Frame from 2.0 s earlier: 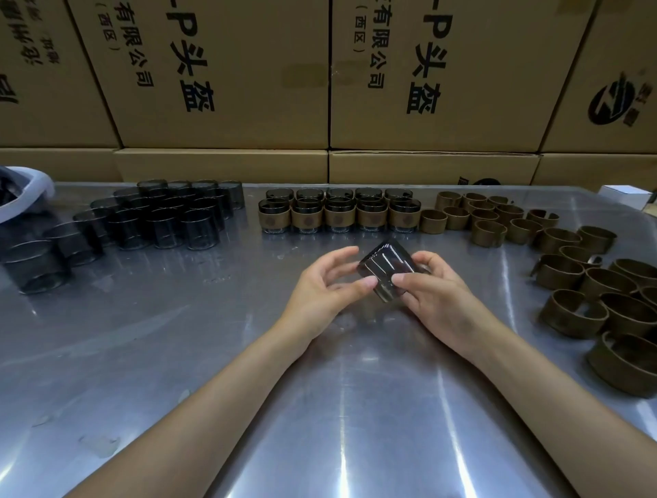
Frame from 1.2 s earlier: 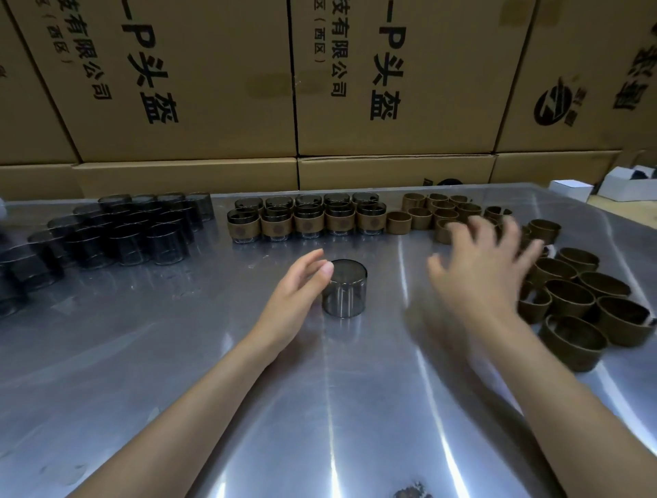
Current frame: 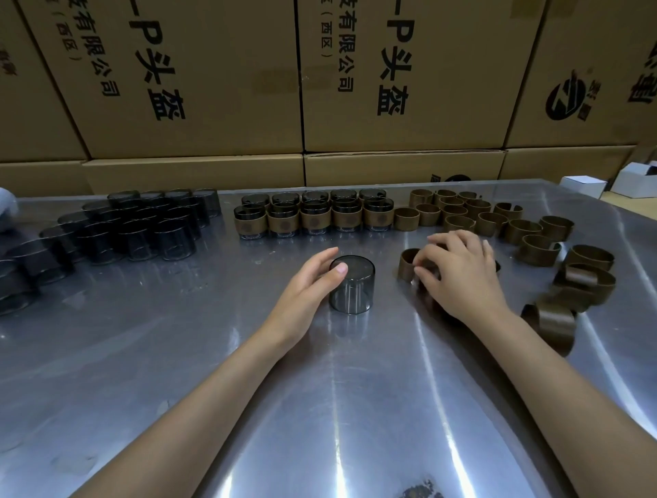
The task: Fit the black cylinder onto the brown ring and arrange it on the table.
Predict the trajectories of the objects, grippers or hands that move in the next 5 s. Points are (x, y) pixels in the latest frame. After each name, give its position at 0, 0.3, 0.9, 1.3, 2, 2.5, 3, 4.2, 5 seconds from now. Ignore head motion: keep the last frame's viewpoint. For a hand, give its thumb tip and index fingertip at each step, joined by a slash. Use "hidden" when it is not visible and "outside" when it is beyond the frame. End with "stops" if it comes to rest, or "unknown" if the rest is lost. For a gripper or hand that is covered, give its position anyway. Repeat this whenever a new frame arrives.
smoky black glass cylinder: (352, 284) (352, 284) (352, 284) (352, 284) (356, 288) (356, 291) (354, 276) (354, 265) (357, 299)
brown split ring: (413, 265) (407, 270) (359, 236) (347, 246) (356, 264) (354, 263) (352, 250) (355, 254) (355, 286)
brown split ring: (474, 250) (458, 249) (450, 254) stops
brown split ring: (495, 269) (482, 271) stops
brown split ring: (550, 328) (551, 343) stops
left hand: (343, 265)/(343, 245) (338, 259)/(342, 246) (343, 250)/(349, 256) (326, 249)/(347, 267) (340, 258)/(346, 253) (338, 260)/(361, 247) (333, 243)/(351, 248) (344, 250)/(353, 258) (313, 230)/(353, 276)
right hand: (416, 266)/(414, 258) (394, 274)/(397, 258) (360, 255)/(360, 253) (365, 252)/(369, 219) (375, 250)/(359, 261) (360, 249)/(357, 253) (366, 248)/(359, 228) (373, 248)/(347, 250) (384, 227)/(351, 277)

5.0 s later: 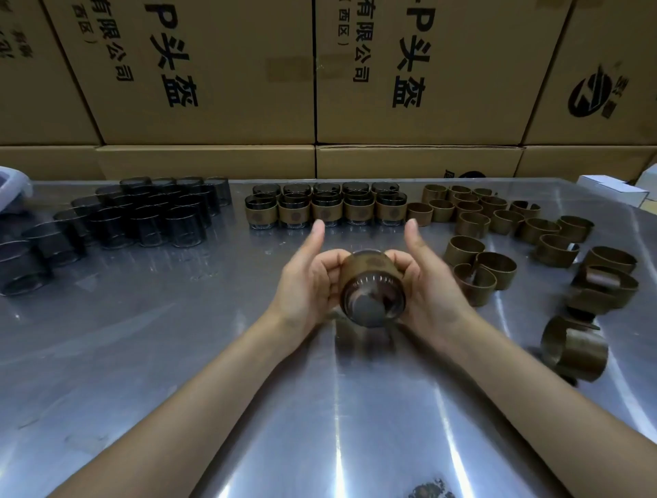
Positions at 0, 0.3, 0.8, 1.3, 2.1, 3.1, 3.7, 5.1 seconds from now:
smoky black glass cylinder: (372, 292) (373, 305) (373, 309) (367, 298) (395, 228) (403, 220) (394, 217) (394, 217)
smoky black glass cylinder: (20, 267) (20, 267) (20, 267) (20, 267) (20, 267) (20, 267) (20, 267) (374, 270)
brown split ring: (372, 278) (372, 292) (373, 294) (367, 302) (396, 229) (404, 221) (394, 221) (394, 221)
left hand: (328, 220)/(367, 268) (332, 232)/(348, 288) (338, 235)/(340, 283) (385, 291)/(351, 291) (395, 236)/(393, 217) (399, 228)/(396, 202) (219, 270)/(220, 247) (381, 281)/(382, 257)
right hand: (402, 219)/(365, 270) (395, 227)/(390, 281) (391, 227)/(388, 280) (396, 241)/(381, 282) (367, 281)/(369, 293) (370, 281)/(372, 293) (366, 282)/(371, 304) (363, 300)/(360, 248)

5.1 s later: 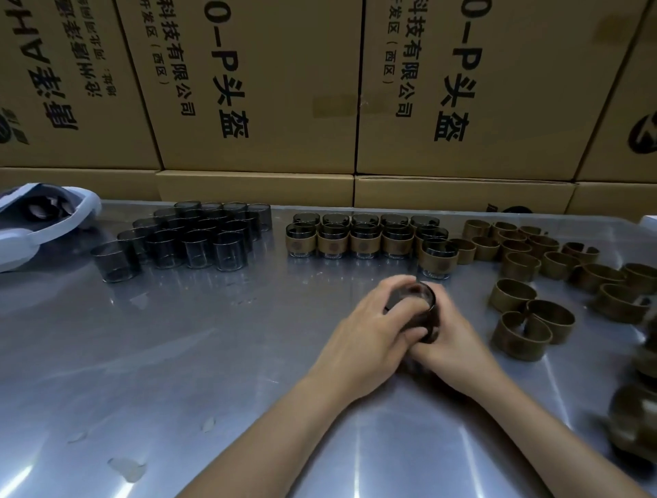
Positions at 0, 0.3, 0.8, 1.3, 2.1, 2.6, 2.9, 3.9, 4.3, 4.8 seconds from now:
smoky black glass cylinder: (414, 311) (408, 304) (403, 304) (390, 314) (392, 319) (384, 318) (433, 295) (387, 314) (408, 301) (399, 307)
left hand: (423, 327)/(424, 300) (431, 323)/(409, 275) (433, 322)/(406, 282) (377, 280)/(388, 295) (418, 311)/(385, 296) (377, 290)/(394, 296) (391, 321)/(406, 298) (419, 313)/(398, 281) (421, 319)/(403, 272) (386, 280)/(404, 288)
right hand: (403, 345)/(401, 289) (387, 336)/(403, 281) (393, 334)/(395, 284) (372, 347)/(378, 285) (378, 349)/(383, 292) (357, 349)/(388, 297) (385, 315)/(427, 271) (375, 348)/(381, 291) (388, 335)/(396, 288) (379, 352)/(386, 286)

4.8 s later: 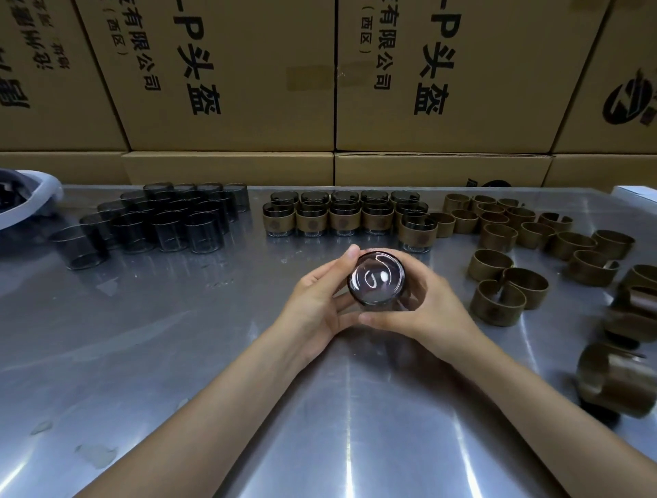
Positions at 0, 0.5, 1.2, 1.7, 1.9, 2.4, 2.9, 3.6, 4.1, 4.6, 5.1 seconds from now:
smoky black glass cylinder: (377, 279) (390, 281) (378, 271) (371, 261) (376, 272) (375, 271) (380, 283) (379, 295) stops
brown split ring: (498, 303) (498, 303) (498, 303) (498, 303) (498, 303) (498, 303) (498, 303) (498, 303) (440, 271) (390, 243) (377, 256)
left hand: (362, 251)/(381, 260) (401, 276)/(384, 256) (371, 253)/(362, 245) (368, 280)/(356, 240) (365, 296)/(366, 241) (365, 268)/(363, 253) (367, 294)/(364, 248) (320, 237)/(346, 240) (322, 238)/(352, 246) (344, 247)/(362, 252) (352, 240)/(363, 268)
right hand: (357, 324)/(363, 257) (358, 313)/(373, 246) (385, 297)/(390, 246) (391, 258)/(377, 253) (382, 269)/(386, 253) (381, 286)/(389, 242) (364, 312)/(383, 266) (423, 272)/(443, 236) (459, 282)/(493, 272) (403, 268)/(387, 262) (397, 274)/(386, 269)

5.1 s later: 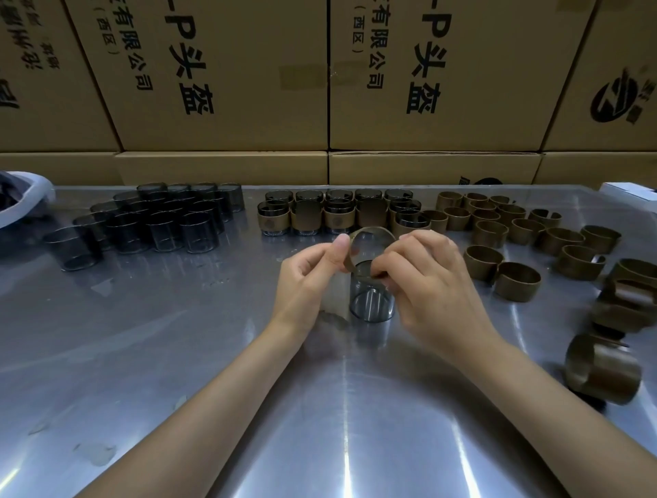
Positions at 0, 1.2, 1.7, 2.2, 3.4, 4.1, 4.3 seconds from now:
smoky black glass cylinder: (372, 292) (371, 291) (374, 287) (381, 279) (376, 265) (382, 272) (393, 314)
brown split ring: (371, 252) (379, 264) (374, 265) (382, 250) (376, 253) (381, 268) (390, 294)
left hand: (346, 237)/(357, 265) (373, 259)/(384, 259) (360, 273)/(368, 264) (362, 250)/(388, 255) (368, 248)/(369, 250) (358, 243)/(386, 255) (352, 241)/(382, 280)
right hand: (391, 271)/(380, 266) (379, 279)/(383, 234) (384, 266)/(380, 248) (398, 259)/(388, 234) (397, 260)/(370, 257) (415, 240)/(367, 255) (412, 239)/(392, 273)

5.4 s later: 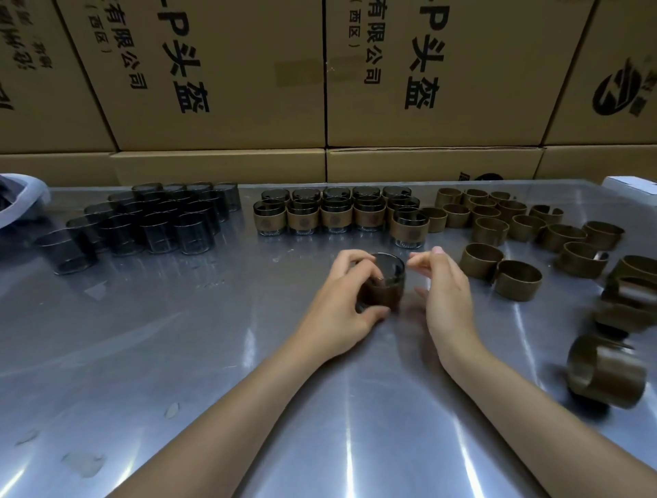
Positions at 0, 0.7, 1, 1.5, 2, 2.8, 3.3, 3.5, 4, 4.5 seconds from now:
smoky black glass cylinder: (383, 280) (369, 232) stops
smoky black glass cylinder: (67, 252) (67, 252) (67, 252) (67, 252) (67, 252) (94, 250) (319, 297) (370, 293) (366, 279) (354, 295)
brown split ring: (384, 289) (369, 237) (370, 233) stops
left hand: (388, 311)/(380, 286) (378, 241)/(350, 220) (383, 237)/(353, 218) (385, 235)/(352, 215) (296, 287)/(302, 284) (108, 257)/(102, 243) (323, 312)/(327, 299) (363, 286)/(369, 280) (390, 296)/(372, 260) (360, 254)/(358, 272)
right hand: (435, 249)/(406, 268) (420, 250)/(394, 266) (415, 252)/(391, 270) (414, 251)/(389, 270) (385, 282)/(376, 296) (384, 280)/(375, 295) (359, 305)/(354, 299) (346, 325)/(350, 282) (355, 307)/(364, 266) (335, 324)/(353, 278)

